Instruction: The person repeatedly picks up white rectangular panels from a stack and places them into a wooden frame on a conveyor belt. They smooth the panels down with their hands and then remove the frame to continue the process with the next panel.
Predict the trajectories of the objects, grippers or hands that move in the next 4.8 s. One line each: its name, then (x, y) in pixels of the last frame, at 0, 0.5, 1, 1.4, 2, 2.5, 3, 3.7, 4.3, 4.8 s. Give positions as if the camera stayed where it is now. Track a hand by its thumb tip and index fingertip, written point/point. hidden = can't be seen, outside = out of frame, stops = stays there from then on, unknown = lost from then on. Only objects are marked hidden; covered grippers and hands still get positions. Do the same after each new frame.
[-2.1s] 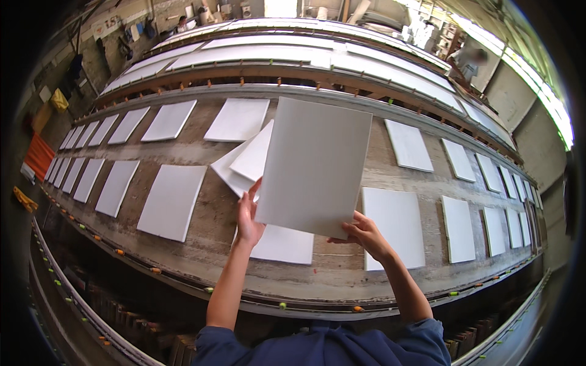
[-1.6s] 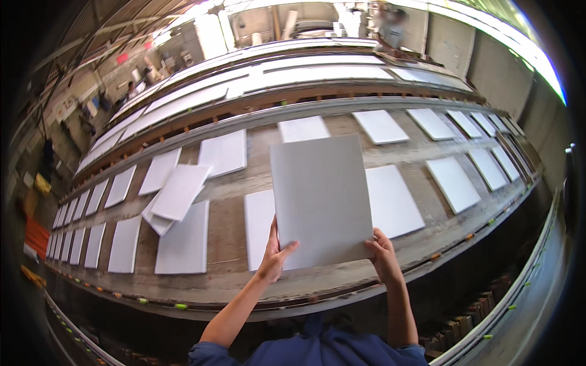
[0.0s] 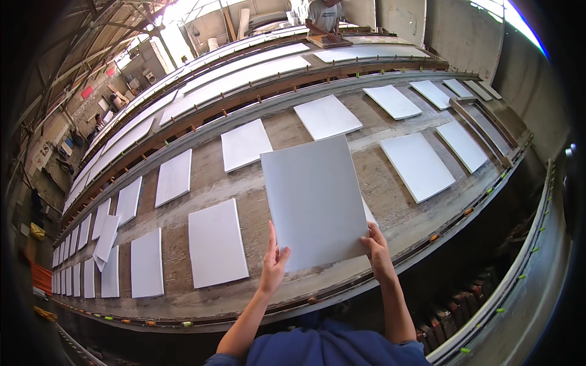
white rectangular panel: (314, 202) (333, 188) (373, 173) (430, 148) (443, 143) (480, 134) (484, 128) (493, 122) (483, 131) (486, 135)
left hand: (289, 247)/(267, 221) (310, 232)/(290, 209) (350, 223)/(327, 197) (419, 190)/(400, 170) (436, 186)/(422, 171) (476, 161)/(466, 152) (482, 152)/(471, 144) (495, 145)/(486, 134) (490, 141)/(488, 134) (479, 144)/(476, 141)
right hand: (363, 238)/(358, 221) (381, 216)/(376, 201) (415, 204)/(406, 192) (458, 176)/(449, 164) (471, 160)/(463, 151) (494, 143)/(488, 134) (495, 134)/(490, 125) (499, 125)/(495, 118) (490, 130)/(486, 123) (491, 135)/(486, 129)

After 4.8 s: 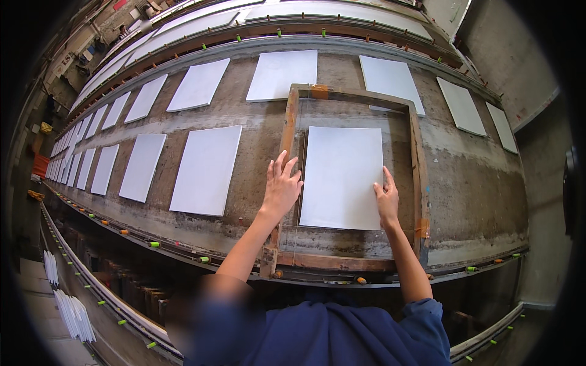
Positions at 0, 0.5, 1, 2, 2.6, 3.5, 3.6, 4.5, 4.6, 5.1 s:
wooden frame: (350, 180) (350, 180) (350, 180) (350, 180) (350, 180) (352, 184) (356, 177) (446, 190) (449, 192) (452, 194)
left hand: (300, 183)/(299, 176) (303, 186)/(300, 180) (301, 186)/(298, 185) (338, 193)/(328, 159) (346, 182)/(343, 147) (285, 182)/(289, 151) (283, 177)/(289, 149) (400, 192)/(405, 179) (402, 194)/(409, 182) (413, 205)/(413, 183)
right hand: (375, 184)/(383, 169) (373, 186)/(381, 171) (369, 185)/(382, 169) (351, 184)/(356, 161) (353, 163)/(361, 144) (412, 201)/(430, 180) (417, 193)/(435, 172) (475, 203)/(485, 185) (478, 204)/(488, 187) (481, 211)/(491, 194)

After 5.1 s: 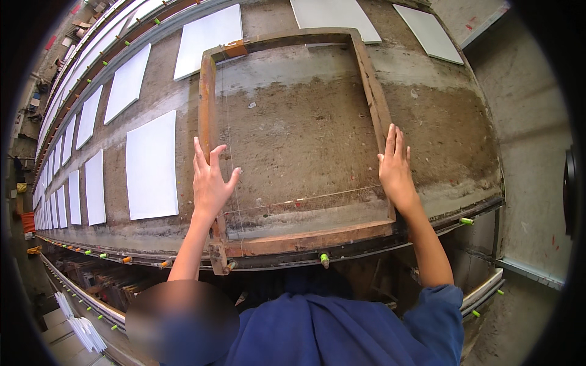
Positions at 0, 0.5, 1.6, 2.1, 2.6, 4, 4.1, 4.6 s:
wooden frame: (297, 142) (284, 129) stops
left hand: (234, 170)/(223, 146) (251, 170)/(227, 135) (118, 225)/(112, 216) (92, 234)/(91, 228) (87, 241)/(85, 236) (66, 234)/(64, 230) (64, 233)/(63, 229) (58, 232)/(56, 228)
right hand: (381, 154)/(394, 125) (350, 150)/(355, 113) (145, 222)/(135, 213) (125, 219)/(121, 216) (96, 241)/(92, 238) (72, 234)/(69, 230) (72, 231)/(68, 227) (64, 227)/(61, 222)

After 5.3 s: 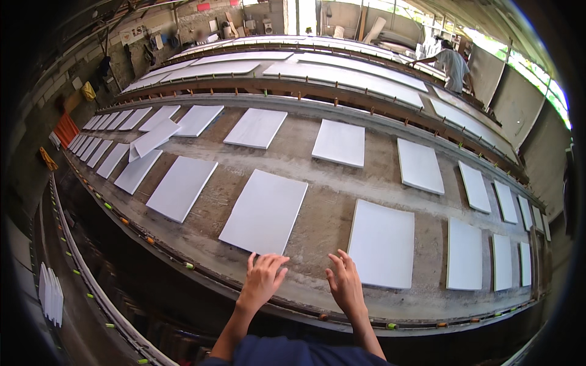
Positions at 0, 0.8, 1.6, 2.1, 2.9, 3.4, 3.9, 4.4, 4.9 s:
white rectangular panel: (156, 137) (156, 137) (156, 137) (156, 137) (156, 137) (155, 138) (126, 142) (138, 169) (155, 176)
left hand: (285, 271)/(287, 259) (187, 231)/(190, 221) (160, 208)/(156, 188) (126, 195)/(127, 186) (133, 169)/(134, 162) (140, 173)/(142, 163) (122, 144)/(133, 143) (140, 176)/(147, 162) (156, 186)/(161, 169)
right hand: (327, 272)/(332, 257) (222, 246)/(228, 233) (204, 232)/(205, 224) (171, 208)/(176, 202) (150, 171)/(155, 171) (158, 162)/(170, 159) (129, 176)/(144, 170) (147, 209)/(167, 200) (168, 215)/(192, 206)

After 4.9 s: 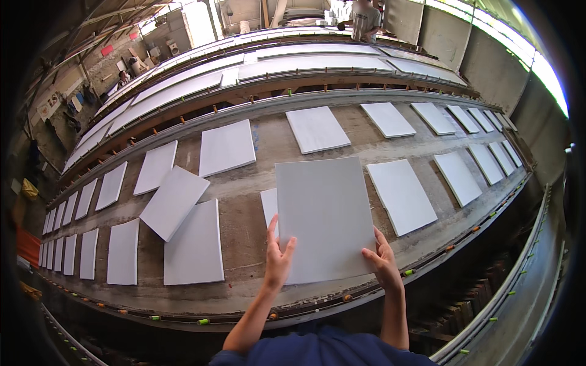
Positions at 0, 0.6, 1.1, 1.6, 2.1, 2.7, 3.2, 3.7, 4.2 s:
white rectangular panel: (325, 220) (398, 205) (436, 188) (452, 180) (484, 169) (492, 172) (499, 168) (514, 164) (515, 159)
left hand: (295, 238)/(276, 215) (370, 225)/(347, 205) (418, 212)/(394, 193) (434, 203)/(417, 185) (475, 189)/(461, 174) (482, 191)/(469, 178) (492, 186)/(480, 174) (505, 179)/(498, 167) (506, 177)/(499, 168)
right hand: (363, 250)/(369, 224) (420, 222)/(417, 206) (450, 204)/(447, 191) (463, 197)/(460, 186) (489, 181)/(483, 175) (497, 182)/(492, 179) (503, 177)/(499, 173) (517, 175)/(513, 173) (518, 170)/(517, 165)

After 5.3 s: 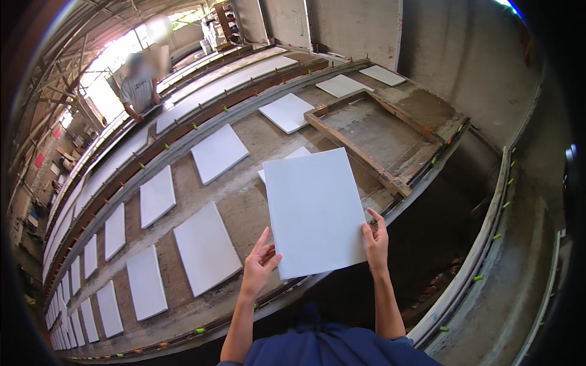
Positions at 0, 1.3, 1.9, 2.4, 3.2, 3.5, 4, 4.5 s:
white rectangular panel: (316, 213) (387, 126) (380, 137) (377, 139) stops
left hand: (282, 255)/(267, 229) (379, 157)/(366, 150) (365, 164)/(358, 156) (361, 161)/(349, 153) (365, 164)/(353, 154) (364, 167)/(352, 158) (382, 162)/(354, 155) (363, 142)/(346, 132)
right hand: (363, 223)/(368, 209) (403, 126)/(398, 118) (398, 132)/(395, 126) (389, 136)/(385, 131) (389, 138)/(385, 132) (387, 140)/(385, 131) (385, 150)/(383, 135) (370, 142)/(361, 132)

